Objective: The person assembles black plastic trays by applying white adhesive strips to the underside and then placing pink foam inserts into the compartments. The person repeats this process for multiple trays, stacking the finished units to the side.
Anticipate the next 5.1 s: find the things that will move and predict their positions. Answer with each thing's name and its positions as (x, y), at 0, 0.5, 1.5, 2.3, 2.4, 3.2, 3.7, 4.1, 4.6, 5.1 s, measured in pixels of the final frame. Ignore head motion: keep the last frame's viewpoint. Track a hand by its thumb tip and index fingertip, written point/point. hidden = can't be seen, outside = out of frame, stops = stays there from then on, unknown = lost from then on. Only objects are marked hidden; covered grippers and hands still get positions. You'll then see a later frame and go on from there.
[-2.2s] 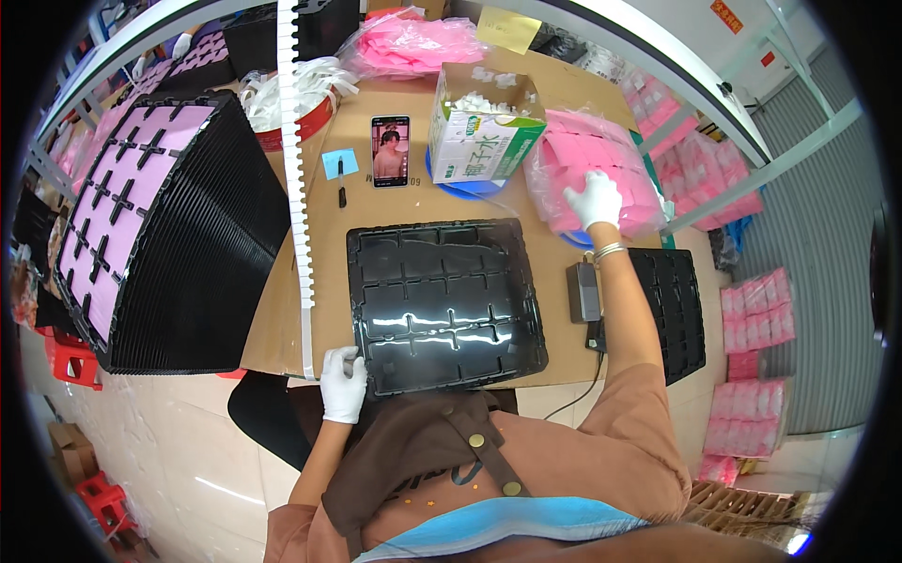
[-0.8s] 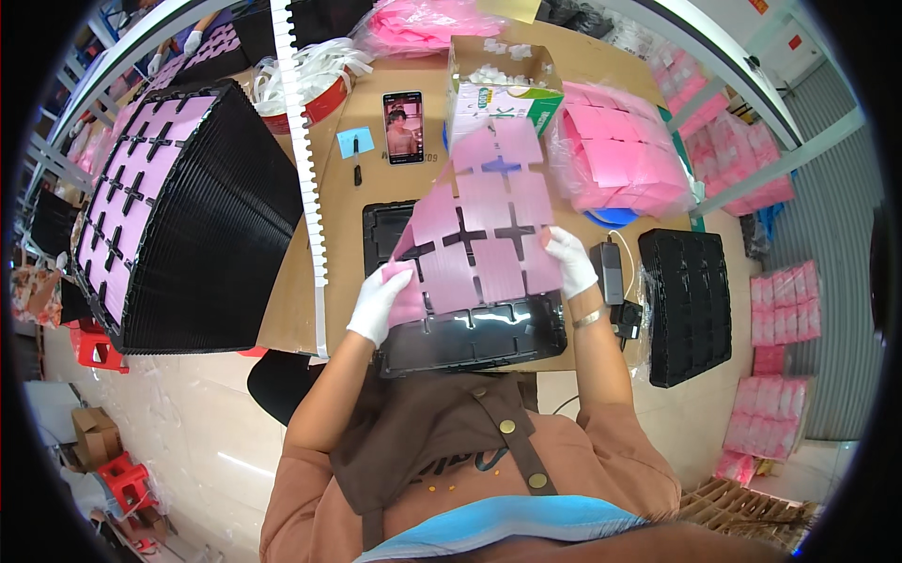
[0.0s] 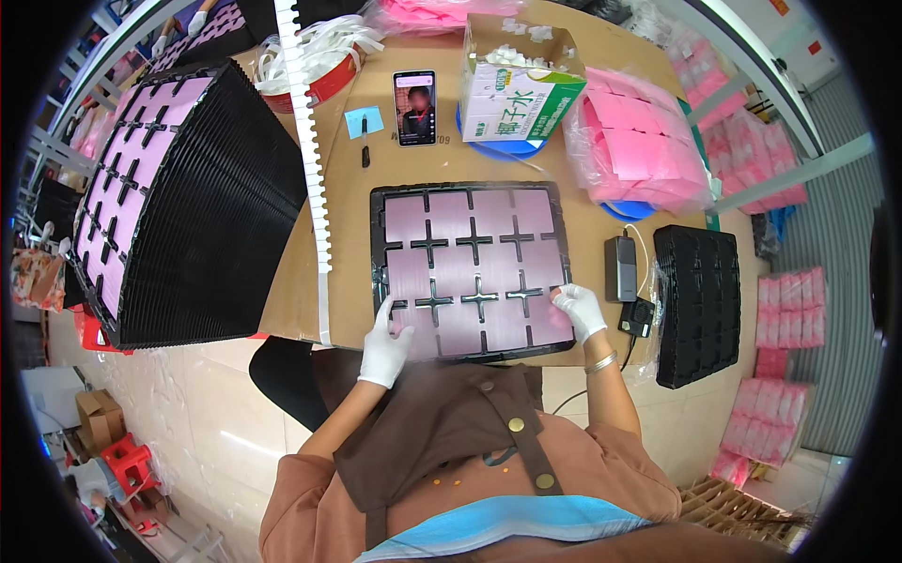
black plastic tray: (472, 272) (472, 272) (472, 272) (463, 287) (447, 289) (133, 235) (124, 178) (128, 166) (123, 161) (112, 177)
pink foam insert: (475, 272) (474, 272) (473, 273) (457, 275) (441, 272) (130, 218) (123, 170) (124, 163) (121, 159) (110, 175)
black plastic tray: (699, 303) (699, 303) (699, 303) (699, 303) (699, 303) (713, 315) (535, 311) (483, 266) stops
clear plastic wrap: hidden hidden hidden (662, 331) (662, 331) (662, 331) (662, 331) (662, 331) (651, 328) (630, 373)
left hand: (411, 329)/(389, 299) (371, 326)/(352, 305) (433, 340)/(430, 297) (383, 343)/(362, 328) (364, 353)/(337, 330) (109, 363)/(105, 352) (93, 285)/(96, 287) (90, 278)/(89, 269) stops
right hand: (555, 297)/(553, 298) (590, 285)/(588, 287) (544, 265)/(538, 269) (628, 294)/(637, 294) (688, 322)/(705, 328) (711, 363)/(710, 351) (608, 370)/(611, 342) (597, 295)/(608, 292) (631, 350)/(641, 352) (652, 380)/(652, 373)

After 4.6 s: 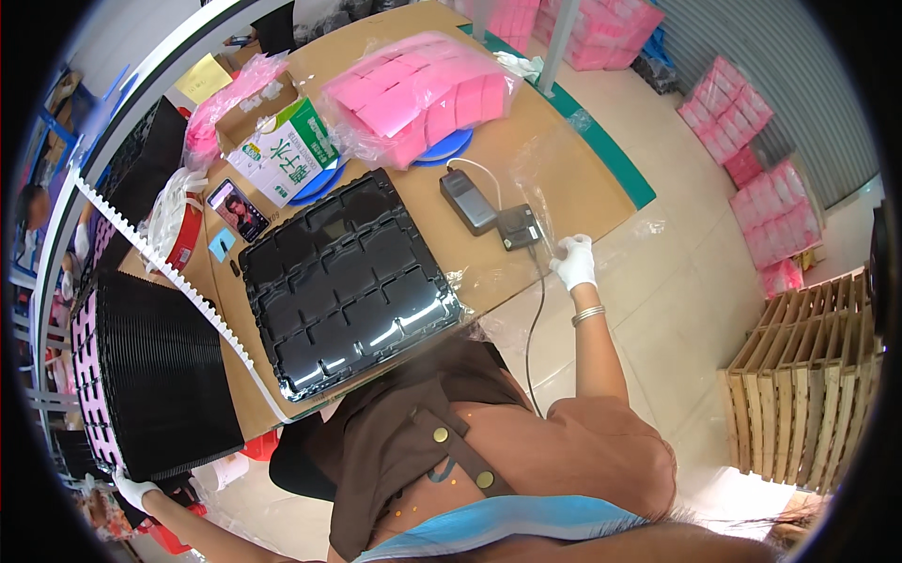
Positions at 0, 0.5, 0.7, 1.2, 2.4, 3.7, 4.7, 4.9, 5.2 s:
black plastic tray: (348, 286) (348, 286) (348, 286) (348, 286) (344, 285) (334, 299) stops
clear plastic wrap: (550, 225) (540, 279) (595, 229) (696, 134) hidden hidden hidden hidden hidden
long strip of white adhesive tabs: (183, 281) (183, 281) (183, 281) (183, 281) (183, 281) (165, 323) (172, 318) stops
white adhesive tab: hidden hidden hidden hidden hidden (251, 352) (268, 288) stops
white adhesive tab: hidden hidden hidden hidden hidden hidden (273, 326) (365, 210) (364, 211)
left hand: (115, 468)/(115, 460) (114, 469)/(113, 461) (111, 464)/(113, 459) (351, 391)/(333, 364) (373, 375)/(363, 363) (231, 342)/(238, 342) (239, 341)/(244, 333) (237, 341)/(243, 334) (244, 336)/(255, 331)
right hand: (552, 258)/(564, 251) (576, 269)/(569, 263) (626, 222)/(622, 213) (773, 127)/(778, 108) (562, 273)/(562, 276) (258, 349)/(256, 344) (283, 307)/(280, 303) (370, 202)/(366, 202) (318, 252)/(315, 236)

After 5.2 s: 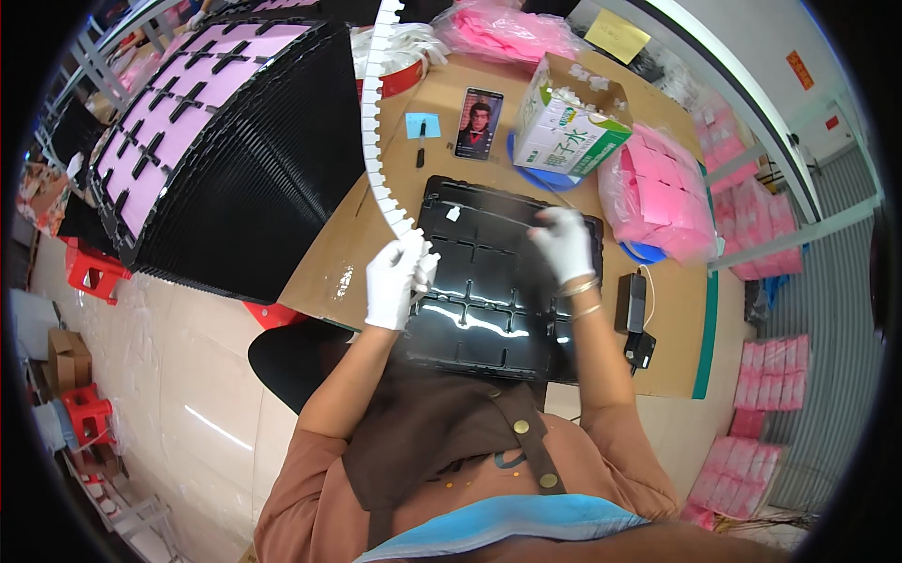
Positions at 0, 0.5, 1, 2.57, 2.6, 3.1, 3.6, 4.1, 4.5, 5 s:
long strip of white adhesive tabs: (372, 141) (375, 157) (369, 155) (359, 114) (360, 110) (350, 108) (346, 120) (348, 132) (338, 149) (344, 162)
white adhesive tab: hidden (449, 283) (436, 328) stops
left hand: (417, 238)/(424, 240) (411, 226)/(416, 230) (406, 240)/(413, 240) (378, 232)/(382, 230) (377, 232)/(382, 229) (365, 230)/(371, 235) (354, 237)/(360, 237) (357, 234)/(364, 234) (349, 235)/(357, 238) (347, 243)/(353, 246)
right hand: (530, 237)/(538, 223) (450, 282)/(456, 278) (437, 280)/(441, 262) (572, 342)/(571, 344) (572, 341)/(571, 343) (581, 313)/(584, 311) (579, 240)/(578, 238) (585, 244)/(582, 244) (463, 211)/(462, 208) (467, 214)/(470, 211)

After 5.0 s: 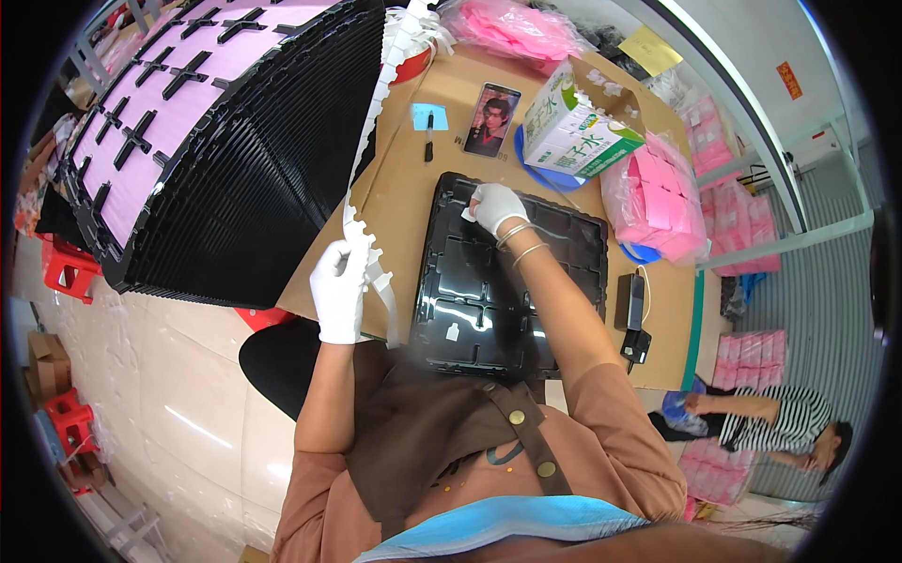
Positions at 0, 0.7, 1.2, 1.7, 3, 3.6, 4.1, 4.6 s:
long strip of white adhesive tabs: (361, 155) (361, 166) (364, 170) (362, 169) (362, 194) (370, 184) (449, 127) (449, 127)
left hand: (363, 245)/(368, 248) (366, 247)/(371, 248) (366, 243)/(372, 247) (366, 245)/(371, 249) (368, 248)/(373, 251) (367, 248)/(369, 248) (425, 317)/(401, 283) (412, 312)/(401, 278)
right hand: (474, 212)/(477, 209) (475, 212)/(476, 211) (480, 215)/(477, 212) (474, 212)/(474, 207) (474, 327)/(464, 328) (464, 330)/(467, 335) (633, 105)/(636, 95) (648, 201)/(652, 203)

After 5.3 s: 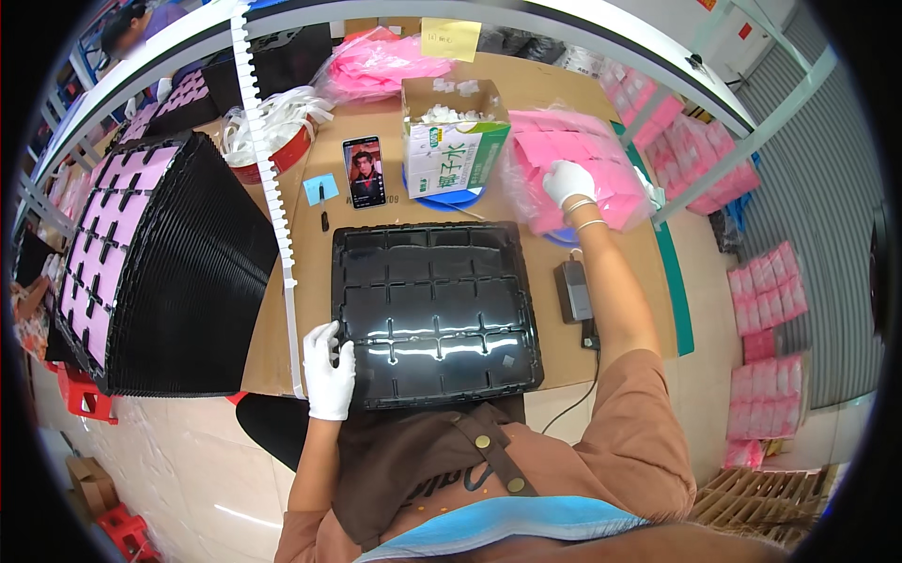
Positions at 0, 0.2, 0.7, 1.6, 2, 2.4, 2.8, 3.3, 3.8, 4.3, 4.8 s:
black plastic tray: (435, 314) (437, 313) (430, 310) (430, 310) (430, 310) (430, 310) (430, 310) (431, 312) (224, 254) (120, 249) (122, 247)
pink foam insert: (575, 166) (579, 165) (490, 221) (436, 311) (434, 311) (436, 312) (436, 312) (435, 314) (236, 244) (115, 250) (115, 250)
left hand: (348, 347)/(336, 325) (342, 347)/(331, 328) (447, 286)/(462, 282) (371, 346)/(350, 319) (330, 336)/(312, 319) (399, 279)/(376, 248) (396, 350)/(383, 305) (344, 371)/(333, 359) (165, 409)/(136, 378) (91, 356)/(87, 353) (98, 350)/(93, 344)
right hand: (550, 174)/(554, 173) (567, 162)/(567, 163) (487, 306)/(483, 296) (516, 347)/(525, 330) (543, 330)/(546, 324) (490, 233)/(488, 231) (511, 271)/(509, 269) (539, 328)/(547, 324) (509, 294)/(495, 281) (397, 344)/(393, 340) (391, 336)/(390, 334)

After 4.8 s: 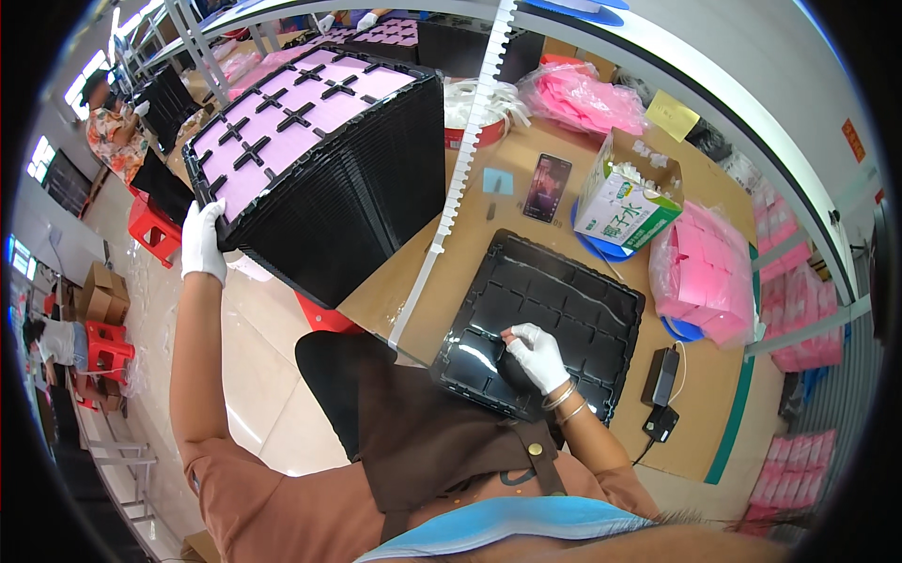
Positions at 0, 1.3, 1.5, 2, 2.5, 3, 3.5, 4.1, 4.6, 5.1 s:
long strip of white adhesive tabs: (461, 172) (438, 191) (420, 195) (447, 199) (439, 204) (469, 195) (478, 200) (492, 204) (410, 187) (467, 217)
white adhesive tab: hidden (468, 300) (512, 265) stops
white adhesive tab: hidden hidden hidden (467, 275) (469, 363) stops
white adhesive tab: hidden hidden hidden hidden hidden (486, 280) (616, 312) stops
left hand: (220, 199)/(218, 191) (456, 259)/(458, 260) (443, 255)/(441, 248) (462, 261)/(465, 262) (452, 248)/(458, 254) (476, 252)/(481, 257) (487, 248)/(490, 255) (495, 257)/(498, 262) (421, 222)/(424, 225) (430, 308)/(423, 292)
right hand: (506, 337)/(504, 334) (479, 298)/(481, 294) (513, 269)/(518, 264) (471, 280)/(472, 275) (475, 363)/(476, 358) (489, 284)/(491, 284) (620, 309)/(625, 307) (510, 288)/(518, 286) (590, 399)/(589, 399) (605, 377)/(606, 378)

